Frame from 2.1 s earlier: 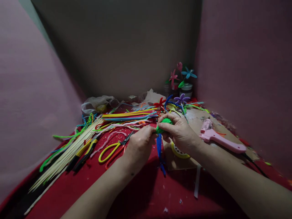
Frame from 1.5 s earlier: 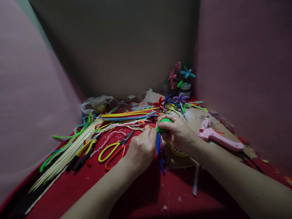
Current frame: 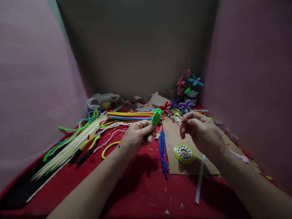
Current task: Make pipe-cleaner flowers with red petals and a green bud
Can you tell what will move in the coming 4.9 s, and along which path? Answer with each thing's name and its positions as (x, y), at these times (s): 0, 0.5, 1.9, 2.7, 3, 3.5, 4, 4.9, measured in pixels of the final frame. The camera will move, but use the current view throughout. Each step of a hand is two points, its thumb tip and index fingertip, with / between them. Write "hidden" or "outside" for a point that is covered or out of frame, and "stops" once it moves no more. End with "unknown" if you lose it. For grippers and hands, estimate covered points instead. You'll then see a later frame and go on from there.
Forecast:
green pipe-cleaner bud on a stem: (156, 119) (156, 119) (150, 116) (153, 120) (158, 122) (160, 122) (160, 121) (165, 124)
yellow and white wire spool: (185, 153) (181, 152) hidden hidden hidden hidden hidden (163, 141)
left hand: (156, 124)/(154, 131) (157, 126)/(156, 130) (152, 124)/(154, 126) (156, 127)/(157, 132) (159, 128)/(159, 135) (160, 129)/(159, 133) (160, 128)/(159, 135) (163, 131)/(159, 139)
right hand: (185, 123)/(184, 122) (183, 161)/(173, 141) (164, 133)/(157, 132) (163, 129)/(163, 132) (160, 130)/(161, 135) (159, 129)/(160, 134) (158, 129)/(158, 131) (160, 133)/(158, 130)

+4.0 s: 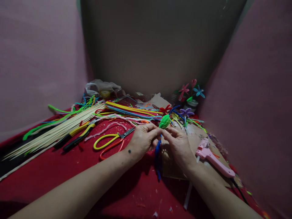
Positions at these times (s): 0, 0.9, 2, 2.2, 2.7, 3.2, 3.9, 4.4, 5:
green pipe-cleaner bud on a stem: (164, 123) (170, 126) (172, 125) (173, 125) stops
left hand: (163, 129)/(161, 136) (167, 133)/(162, 140) (162, 134)/(167, 132) (165, 131)/(167, 132) (167, 133)/(166, 135) (166, 134)/(167, 138) (170, 133)/(166, 142) (163, 138)/(168, 131) (168, 133)/(170, 132)
right hand: (161, 130)/(160, 132) (164, 134)/(162, 131) (165, 131)/(163, 131) (165, 131)/(163, 127) (167, 131)/(164, 125) (166, 133)/(166, 129) (166, 133)/(164, 128) stops

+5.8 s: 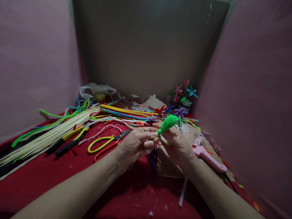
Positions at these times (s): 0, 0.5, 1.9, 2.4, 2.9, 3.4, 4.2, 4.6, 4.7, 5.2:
green pipe-cleaner bud on a stem: (168, 123) (167, 124) (165, 125) (167, 124) (166, 126) (167, 125) (169, 126) (165, 128) stops
left hand: (160, 136)/(162, 134) (160, 136)/(160, 135) (156, 135)/(157, 141) (162, 135)/(160, 143) (161, 139)/(160, 144) (164, 135)/(161, 143) (161, 134)/(159, 130) (153, 129)/(156, 134) (154, 129)/(155, 135) (161, 134)/(159, 141)
right hand: (162, 132)/(158, 126) (161, 130)/(160, 129) (158, 133)/(158, 130) (162, 135)/(157, 129) (161, 134)/(159, 129) (162, 135)/(159, 129) (161, 134)/(160, 131) (158, 137)/(156, 135) (158, 137)/(156, 135) (159, 135)/(155, 132)

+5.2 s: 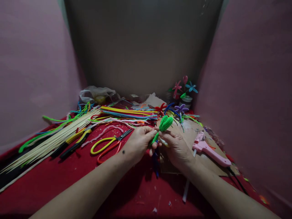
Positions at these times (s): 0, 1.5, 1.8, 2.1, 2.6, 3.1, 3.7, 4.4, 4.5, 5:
left hand: (161, 131)/(160, 139) (162, 130)/(158, 133) (161, 131)/(157, 133) (161, 131)/(159, 136) (158, 132)/(161, 135) (161, 131)/(158, 137) (159, 133)/(157, 142) (160, 135)/(160, 140) (160, 133)/(158, 141) (161, 131)/(161, 138)

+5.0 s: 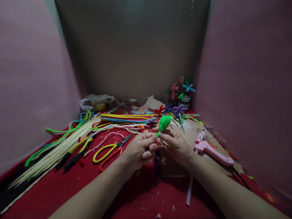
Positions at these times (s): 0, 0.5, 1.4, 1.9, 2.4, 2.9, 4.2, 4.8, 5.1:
green pipe-cleaner bud on a stem: (164, 124) (166, 125) (165, 123) (167, 122) (163, 124) (165, 121) (163, 124) (170, 120) (170, 120)
left hand: (159, 135)/(160, 142) (159, 138)/(160, 146) (159, 137)/(159, 144) (161, 136)/(161, 147) (163, 132)/(165, 121) (165, 127)/(163, 125) (167, 129)/(170, 118) (163, 139)/(162, 138) (163, 134)/(162, 141)
right hand: (160, 135)/(155, 133) (159, 135)/(156, 133) (159, 134)/(154, 131) (160, 135)/(158, 134) (159, 137)/(155, 140) (160, 135)/(155, 132) (159, 137)/(153, 136) (164, 129)/(161, 131) (163, 129)/(158, 130)

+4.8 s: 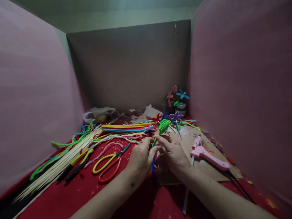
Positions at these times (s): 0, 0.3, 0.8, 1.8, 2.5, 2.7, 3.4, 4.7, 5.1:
green pipe-cleaner bud on a stem: (163, 127) (162, 127) (161, 128) (160, 130) (160, 130) (162, 131) (158, 129) (164, 128) (164, 136)
left hand: (158, 146)/(157, 145) (156, 141)/(155, 148) (154, 144)/(154, 150) (153, 147)/(153, 149) (154, 145)/(154, 150) (155, 147)/(155, 151) (153, 144)/(151, 150) (154, 146)/(156, 148) (145, 142)/(145, 135)
right hand: (157, 136)/(155, 138) (155, 137)/(151, 137) (154, 139)/(153, 139) (153, 140)/(152, 142) (154, 143)/(150, 138) (154, 142)/(152, 139) (152, 144)/(150, 141) (154, 141)/(151, 138) (156, 143)/(151, 138)

